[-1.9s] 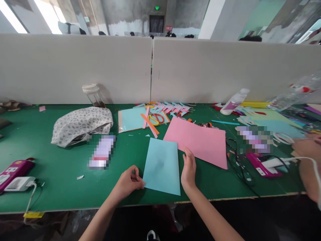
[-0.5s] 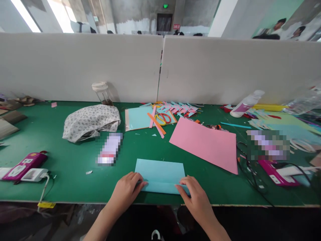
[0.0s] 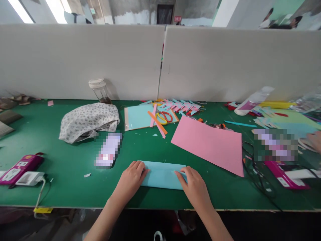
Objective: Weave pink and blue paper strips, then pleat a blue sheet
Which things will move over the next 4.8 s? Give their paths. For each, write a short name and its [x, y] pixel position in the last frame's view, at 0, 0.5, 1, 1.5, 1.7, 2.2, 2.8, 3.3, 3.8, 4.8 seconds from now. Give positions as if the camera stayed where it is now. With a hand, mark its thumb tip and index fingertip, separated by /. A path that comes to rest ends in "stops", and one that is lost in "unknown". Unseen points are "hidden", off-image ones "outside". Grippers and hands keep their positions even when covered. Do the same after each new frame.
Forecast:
left hand: [147, 169]/[145, 172] [148, 162]/[145, 165] [147, 161]/[145, 164] [143, 158]/[142, 156] [142, 159]/[143, 156] [163, 192]/[166, 171] [163, 192]/[166, 171] [163, 192]/[165, 171] [163, 195]/[164, 170] [150, 203]/[156, 180]
right hand: [177, 173]/[181, 175] [177, 166]/[180, 169] [176, 164]/[180, 168] [176, 164]/[179, 166] [176, 164]/[180, 165] [175, 165]/[180, 165] [176, 164]/[180, 165] [176, 164]/[180, 165] [157, 172]/[158, 159] [166, 181]/[172, 159]

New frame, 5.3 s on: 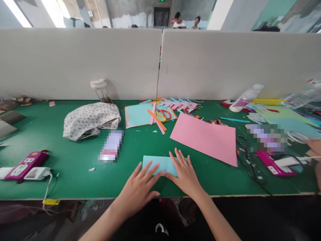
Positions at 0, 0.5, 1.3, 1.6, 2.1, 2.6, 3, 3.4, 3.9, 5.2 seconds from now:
light blue paper sheet: [164, 166] [167, 167] [172, 139] [170, 136] [170, 138] [161, 134] [158, 133] [160, 138] [167, 143] [170, 141]
left hand: [155, 191]/[160, 172] [160, 186]/[163, 174] [161, 141]/[161, 144] [163, 136]/[158, 143] [168, 141]/[165, 145] [162, 133]/[162, 132] [161, 132]/[163, 132] [166, 137]/[167, 136] [168, 138]/[171, 143] [165, 142]/[167, 144]
right hand: [166, 172]/[169, 152] [192, 174]/[200, 154] [181, 143]/[179, 140] [171, 133]/[171, 138] [173, 134]/[174, 141] [166, 140]/[166, 132] [163, 143]/[162, 134] [171, 135]/[170, 129] [174, 132]/[176, 130] [175, 133]/[177, 132]

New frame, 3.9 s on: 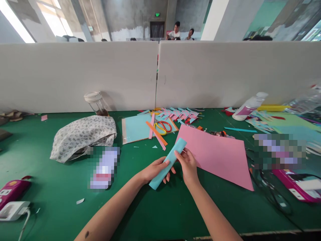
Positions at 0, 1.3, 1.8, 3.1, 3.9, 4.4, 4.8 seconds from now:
light blue paper sheet: [169, 164] [172, 161] [169, 158] [169, 157] [168, 159] [177, 153] [179, 153]
left hand: [169, 160]/[173, 164] [166, 163]/[169, 164] [164, 159]/[163, 160] [162, 158]/[163, 163] [169, 165]/[166, 168] [171, 165]/[169, 169] [168, 163]/[171, 169]
right hand: [176, 151]/[177, 147] [177, 152]/[179, 150] [174, 153]/[176, 153] [174, 154]/[175, 150] [170, 158]/[173, 155] [176, 154]/[178, 153] [171, 157]/[174, 157]

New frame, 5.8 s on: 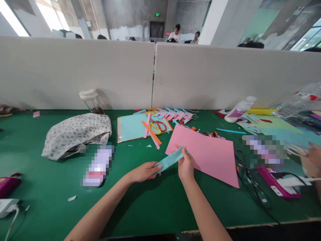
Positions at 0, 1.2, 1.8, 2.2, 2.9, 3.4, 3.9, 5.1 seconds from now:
light blue paper sheet: [169, 161] [165, 155] [164, 153] [168, 150] [151, 152] [143, 154] [141, 152] [147, 152]
left hand: [163, 165]/[160, 175] [160, 160]/[156, 167] [158, 159]/[155, 166] [154, 153]/[152, 157] [150, 150]/[151, 154] [133, 141]/[135, 143] [130, 138]/[134, 138] [146, 150]/[142, 143]
right hand: [183, 147]/[174, 146] [176, 148]/[172, 153] [174, 152]/[171, 150] [176, 148]/[176, 149] [166, 153]/[164, 152] [157, 161]/[154, 155] [155, 161]/[152, 157] [157, 159]/[154, 156]

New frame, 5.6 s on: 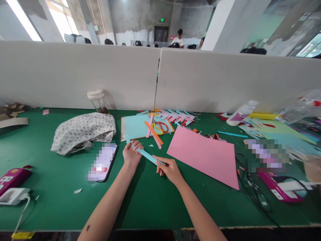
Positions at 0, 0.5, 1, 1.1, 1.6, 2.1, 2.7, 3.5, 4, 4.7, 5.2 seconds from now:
light blue paper sheet: [145, 154] [145, 154] [145, 155] [146, 152] [154, 148] [152, 148] [154, 148] [152, 147] [153, 148] [163, 174] [163, 162]
left hand: [133, 141]/[132, 143] [125, 137]/[130, 145] [125, 137]/[129, 146] [131, 136]/[134, 142] [157, 147]/[157, 148] [158, 148]/[157, 151] [159, 148]/[157, 158] [156, 146]/[153, 155] [154, 145]/[151, 155] [168, 167]/[156, 171] [168, 159]/[168, 166]
right hand: [156, 161]/[152, 155] [157, 163]/[152, 157] [157, 161]/[154, 157] [158, 159]/[157, 159] [164, 155]/[162, 153] [163, 155]/[161, 155] [162, 156]/[161, 160] [163, 155]/[162, 160] [163, 156]/[164, 161] [164, 154]/[162, 158] [172, 149]/[169, 152]

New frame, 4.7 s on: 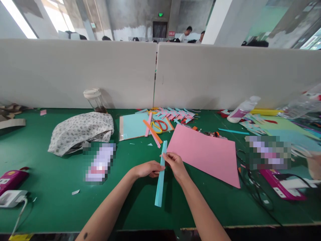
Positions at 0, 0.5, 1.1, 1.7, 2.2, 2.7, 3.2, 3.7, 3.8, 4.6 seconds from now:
light blue paper sheet: [161, 174] [162, 161] [164, 161] [156, 169] [162, 158] [165, 152] [174, 147] [176, 150] [178, 151] [172, 151]
left hand: [167, 167]/[155, 171] [167, 159]/[167, 166] [166, 160]/[164, 167] [166, 160]/[166, 165] [166, 158]/[167, 166] [163, 156]/[163, 162] [161, 153]/[161, 159] [163, 155]/[163, 157] [163, 155]/[164, 158] [163, 158]/[161, 164]
right hand: [163, 153]/[161, 158] [171, 148]/[168, 151] [176, 149]/[171, 149] [168, 152]/[165, 153] [172, 150]/[171, 152] [167, 152]/[167, 154] [168, 151]/[169, 150] [168, 151]/[170, 149] stops

